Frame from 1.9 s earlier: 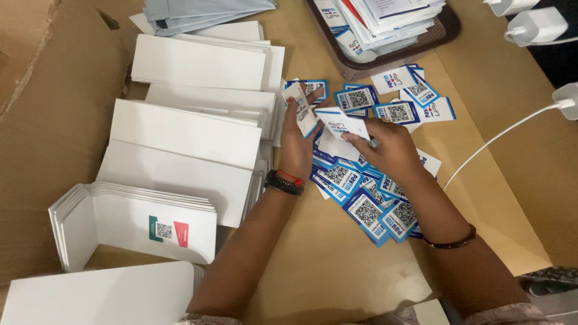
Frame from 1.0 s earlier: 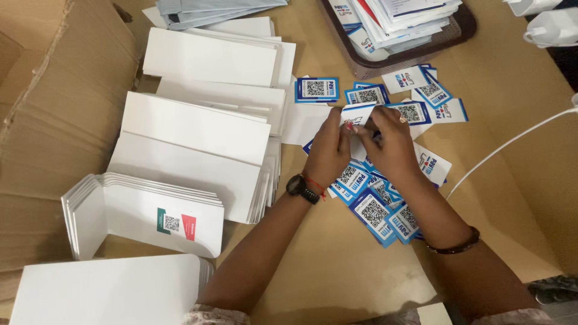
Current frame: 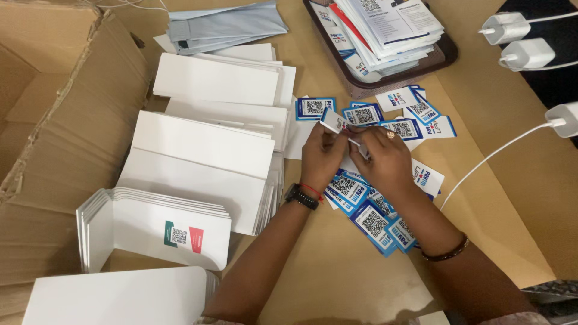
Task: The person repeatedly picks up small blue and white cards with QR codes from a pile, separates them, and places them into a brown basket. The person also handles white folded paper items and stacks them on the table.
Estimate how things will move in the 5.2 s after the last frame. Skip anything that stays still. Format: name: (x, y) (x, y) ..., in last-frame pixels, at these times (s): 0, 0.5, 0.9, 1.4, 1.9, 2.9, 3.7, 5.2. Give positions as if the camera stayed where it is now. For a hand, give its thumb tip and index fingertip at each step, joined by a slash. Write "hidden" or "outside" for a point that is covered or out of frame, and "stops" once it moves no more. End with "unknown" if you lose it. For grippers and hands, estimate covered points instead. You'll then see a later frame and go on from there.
bunch of blue and white QR cards: (337, 125) (364, 19) (330, 10) (320, 16) hidden hidden hidden hidden
bunch of blue and white QR cards: (397, 98) (397, 98) (397, 98) (397, 98) (397, 98) (397, 98) (397, 98) (395, 123)
left hand: (344, 133)/(340, 127) (358, 152)/(356, 140) (352, 146)/(350, 128) (357, 109)/(355, 85) (355, 112)/(355, 86) (357, 112)/(358, 92) (357, 113)/(357, 91) (393, 142)/(390, 123)
right hand: (351, 146)/(354, 136) (386, 37)/(391, 33) (341, 20)/(344, 17) (323, 30)/(329, 24) (325, 25)/(326, 22) (343, 56)/(346, 51) (407, 48)/(403, 56) (404, 124)/(412, 121)

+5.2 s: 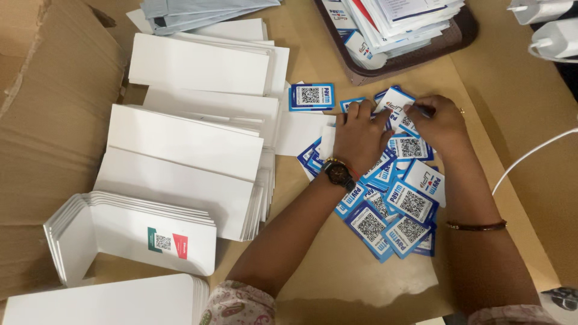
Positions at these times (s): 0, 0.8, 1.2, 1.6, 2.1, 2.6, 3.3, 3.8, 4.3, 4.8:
bunch of blue and white QR cards: (396, 107) (432, 92) (399, 97) (380, 101) (385, 100) (380, 100) (380, 98) (413, 44) (407, 54) hidden
left hand: (392, 132)/(389, 111) (397, 120)/(388, 97) (378, 110)/(380, 93) (368, 104)/(365, 73) (366, 117)/(368, 101) (371, 101)/(364, 94) (368, 95)/(362, 100) (366, 99)/(367, 97) (365, 101)/(368, 96) (359, 96)/(356, 84)
right hand: (405, 109)/(414, 105) (439, 98)/(441, 82) (389, 107)/(389, 94) (384, 112)/(386, 99) (385, 113)/(391, 98) (388, 111)/(387, 86) (389, 108)/(391, 95) (434, 37)/(429, 30) (429, 45)/(418, 41) (411, 51)/(403, 50)

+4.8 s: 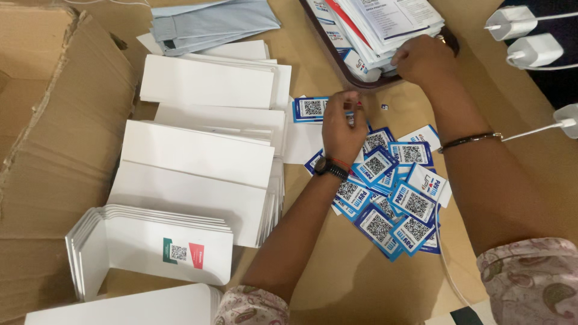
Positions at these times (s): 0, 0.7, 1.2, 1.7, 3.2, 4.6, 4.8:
bunch of blue and white Paytm cards: hidden hidden hidden hidden (355, 142) (313, 166) (313, 167)
left hand: (359, 106)/(356, 95) (354, 108)/(348, 93) (357, 107)/(351, 94) (356, 109)/(352, 96) (366, 170)/(339, 122) (319, 172)/(313, 160) (319, 172)/(312, 160)
right hand: (402, 66)/(394, 65) (364, 77)/(385, 68) (366, 77)/(380, 77) (367, 71)/(383, 74) (360, 141)/(368, 138) (306, 108)/(316, 95) (304, 118)/(319, 101)

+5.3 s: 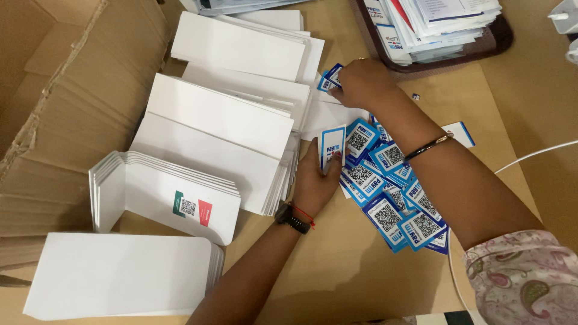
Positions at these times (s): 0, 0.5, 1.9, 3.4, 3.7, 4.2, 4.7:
bunch of blue and white Paytm cards: (332, 148) (326, 146) (314, 136) (316, 142) (317, 142) (326, 143) (330, 149)
small stack of blue QR cards: (331, 80) (334, 63) hidden hidden hidden hidden hidden
small bunch of Paytm QR cards: hidden hidden hidden (397, 118) (412, 110) (370, 130) (357, 137)
left hand: (338, 155)/(335, 142) (333, 151)/(326, 137) (314, 137)/(316, 124) (317, 141)/(320, 128) (318, 141)/(320, 128) (326, 143)/(327, 131) (345, 150)/(335, 134)
right hand: (332, 97)/(352, 91) (349, 74)/(348, 63) (331, 171)/(355, 120) (388, 119)/(395, 110) (408, 107)/(418, 104) (376, 126)/(376, 120) (370, 130)/(372, 116)

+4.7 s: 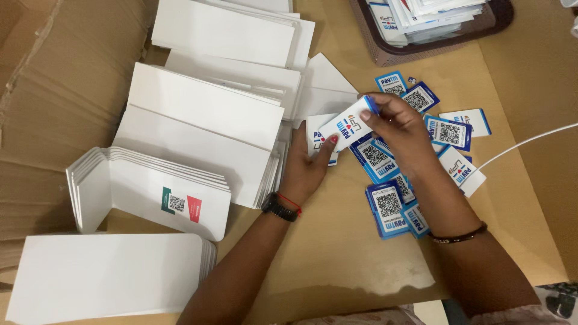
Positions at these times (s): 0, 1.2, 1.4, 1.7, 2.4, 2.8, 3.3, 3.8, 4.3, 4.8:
bunch of blue and white Paytm cards: (321, 137) (329, 133) (336, 133) (334, 134) (330, 132) (329, 133) (332, 129) (335, 132) (325, 126) (322, 127)
left hand: (335, 137)/(326, 122) (326, 143)/(314, 118) (324, 148)/(322, 122) (326, 143)/(315, 127) (323, 142)/(319, 127) (324, 141)/(317, 127) (326, 139)/(322, 129) (322, 137)/(321, 124) (317, 131)/(311, 126) (314, 128)/(308, 132)
right hand: (362, 116)/(364, 101) (334, 142)/(342, 124) (339, 142)/(349, 121) (336, 144)/(346, 122) (338, 136)/(345, 99) (335, 138)/(326, 114) (340, 129)/(344, 111) (345, 129)/(342, 118) (334, 146)/(343, 135) (335, 144)/(333, 129)

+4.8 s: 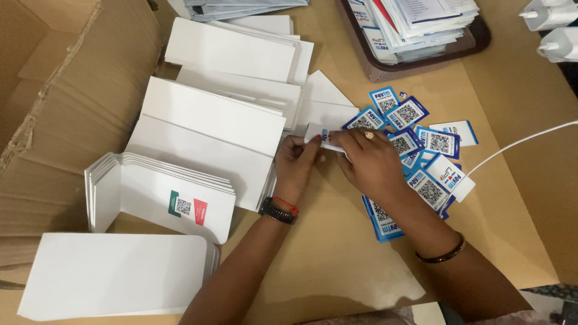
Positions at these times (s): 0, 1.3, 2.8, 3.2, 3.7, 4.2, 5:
bunch of blue and white Paytm cards: (325, 138) (433, 52) hidden hidden hidden hidden hidden
small bunch of blue QR cards: (404, 144) (404, 144) (404, 144) (401, 149) (396, 147) (400, 127) (358, 121)
left hand: (317, 139)/(311, 144) (379, 104)/(396, 68) (383, 113)/(397, 66) (357, 141)/(368, 116) (366, 158)/(371, 138) (362, 150)/(363, 131) (343, 133)/(342, 116)
right hand: (338, 152)/(336, 139) (448, 47)/(437, 42) (429, 18)/(435, 16) (404, 170)/(391, 132) (396, 171)/(398, 136) (407, 138)/(413, 122) (360, 130)/(364, 121)

